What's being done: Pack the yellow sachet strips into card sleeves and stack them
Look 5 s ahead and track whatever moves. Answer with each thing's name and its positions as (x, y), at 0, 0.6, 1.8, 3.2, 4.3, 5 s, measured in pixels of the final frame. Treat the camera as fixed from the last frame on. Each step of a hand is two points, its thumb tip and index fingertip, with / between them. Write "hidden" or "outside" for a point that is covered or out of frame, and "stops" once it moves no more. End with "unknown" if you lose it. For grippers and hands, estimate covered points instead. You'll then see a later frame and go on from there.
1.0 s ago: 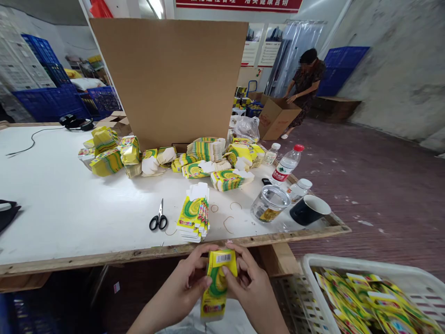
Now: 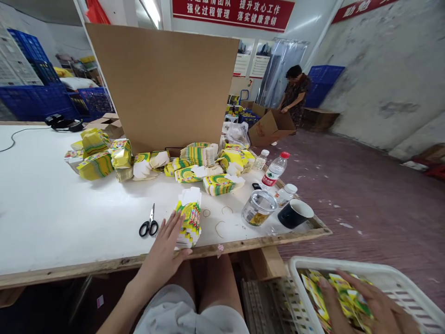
yellow-green card sleeve: (188, 218) (188, 219) (193, 231) (202, 259) (217, 291) (216, 282)
left hand: (186, 245)/(188, 219) (184, 242)/(195, 235) (184, 237)/(184, 216) (203, 255)/(210, 244) (215, 288)/(215, 257) (216, 279)/(219, 248)
right hand: (319, 279)/(324, 267) (216, 256)/(211, 255) (209, 232)/(209, 226) (209, 262)/(209, 256) (227, 269)/(223, 259) (229, 266)/(221, 251)

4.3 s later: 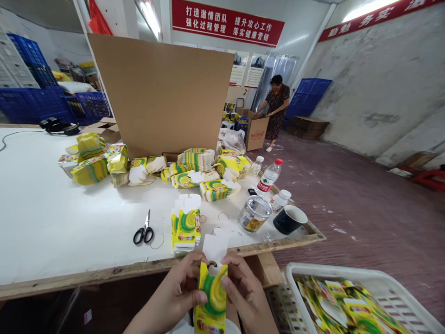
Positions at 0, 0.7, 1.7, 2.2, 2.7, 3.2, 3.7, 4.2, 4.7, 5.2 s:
yellow-green card sleeve: (212, 297) (212, 289) (211, 293) (215, 293) (370, 322) hidden hidden hidden hidden hidden
yellow-green card sleeve: (188, 223) (188, 223) (188, 223) (188, 223) (188, 221) (200, 230) (197, 263) (206, 257) (208, 284) (208, 294)
left hand: (211, 296)/(211, 265) (212, 287)/(215, 254) (212, 291)/(216, 255) (217, 287)/(217, 253) (188, 247)/(193, 230) (191, 259)/(200, 246) (193, 260)/(203, 249) (202, 261)/(194, 235) (202, 291)/(204, 247) (205, 289)/(207, 249)
right hand: (223, 276)/(219, 266) (225, 273)/(217, 258) (219, 277)/(217, 258) (227, 268)/(220, 258) (310, 297)/(302, 297) (205, 239)/(202, 237) (207, 266)/(204, 257) (212, 264)/(216, 257) (221, 277)/(220, 251) (225, 264)/(221, 248)

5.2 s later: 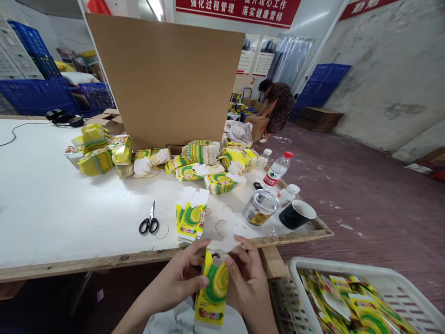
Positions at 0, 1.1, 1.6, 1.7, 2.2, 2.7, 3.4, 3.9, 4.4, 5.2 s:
yellow-green card sleeve: (213, 288) (214, 279) (227, 288) (237, 274) hidden hidden hidden hidden hidden hidden
yellow-green card sleeve: (192, 215) (192, 215) (192, 215) (192, 215) (196, 219) (205, 225) (198, 260) (207, 259) (208, 294) (212, 282)
left hand: (211, 281)/(212, 242) (215, 272)/(216, 246) (227, 277)/(232, 253) (216, 265)/(220, 239) (185, 239)/(194, 228) (182, 241)/(200, 238) (195, 256)/(210, 245) (203, 252)/(196, 230) (206, 280)/(214, 258) (212, 270)/(216, 244)
right hand: (230, 257)/(226, 241) (219, 262)/(220, 246) (240, 269)/(237, 258) (267, 268)/(267, 260) (254, 266)/(249, 262) (207, 231)/(206, 230) (210, 255)/(208, 249) (215, 258)/(217, 254) (223, 268)/(217, 271) (218, 261)/(218, 246)

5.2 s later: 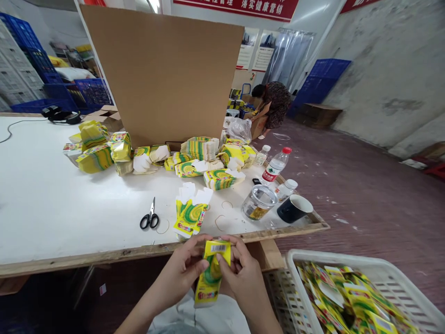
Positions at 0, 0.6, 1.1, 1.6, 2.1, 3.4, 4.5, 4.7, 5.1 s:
yellow-green card sleeve: (212, 272) (223, 271) (336, 310) stops
yellow-green card sleeve: (192, 214) (192, 214) (196, 214) (205, 240) (197, 253) (213, 275) (225, 283) (265, 255) hidden
left hand: (212, 261)/(216, 237) (220, 262)/(223, 242) (189, 231)/(197, 225) (193, 244)/(194, 220) (196, 242)/(204, 232) (214, 265)/(217, 242) (225, 273)/(227, 244) (207, 246)/(209, 223) (177, 222)/(176, 215)
right hand: (218, 253)/(218, 239) (238, 253)/(236, 251) (229, 247)/(227, 248) (210, 239)/(207, 237) (207, 251)/(206, 245) (223, 252)/(221, 240) (231, 258)/(229, 249) (294, 263)/(294, 261) (250, 251)/(250, 248)

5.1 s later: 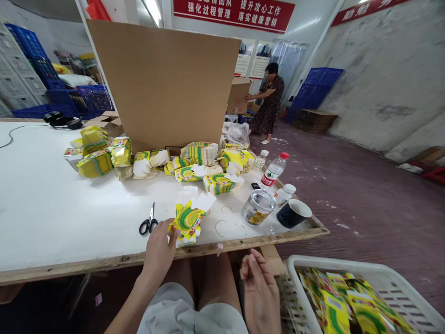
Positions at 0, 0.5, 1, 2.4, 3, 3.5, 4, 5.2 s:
yellow-green card sleeve: (189, 219) (210, 260) (201, 266) (210, 291) (212, 279) (215, 283) hidden hidden
yellow-green card sleeve: hidden (186, 214) (186, 214) (186, 214) (186, 214) (186, 214) (189, 217) (209, 251)
left hand: (176, 227)/(175, 220) (202, 258)/(211, 253) (198, 267)/(213, 246) (211, 288)/(213, 247) (211, 276)/(215, 245) (217, 279)/(218, 250) (190, 239)/(198, 228) (205, 243)/(207, 230)
right hand: (249, 257)/(250, 253) (218, 258)/(223, 254) (210, 262)/(209, 258) (232, 261)/(228, 254) (217, 263)/(219, 246) (221, 258)/(219, 250) unknown

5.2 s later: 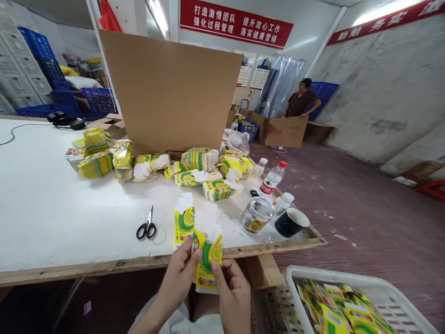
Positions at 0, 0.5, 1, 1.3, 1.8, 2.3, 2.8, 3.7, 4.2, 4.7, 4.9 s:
yellow-green card sleeve: (208, 257) (213, 280) (213, 298) (212, 284) (212, 284) (364, 292) hidden hidden hidden hidden hidden
yellow-green card sleeve: (184, 221) (184, 221) (184, 221) (184, 221) (184, 221) (187, 222) (199, 233) (199, 258) (201, 262) (207, 286) (206, 282)
left hand: (204, 249)/(206, 236) (209, 285)/(209, 249) (210, 302)/(216, 254) (213, 283)/(217, 252) (213, 285)/(216, 249) (197, 252)/(198, 223) (192, 251)/(193, 226) (195, 246)/(196, 237) (197, 256)/(190, 232) (205, 283)/(205, 244) (205, 275)/(209, 252)
right hand: (214, 262)/(212, 267) (224, 273)/(225, 249) (231, 268)/(225, 270) (225, 269)/(222, 254) (217, 267)/(219, 251) (351, 307)/(325, 292) (209, 235)/(213, 231) (208, 259)/(205, 262) (211, 261)/(212, 246) (222, 260)/(219, 253) (226, 263)/(216, 255)

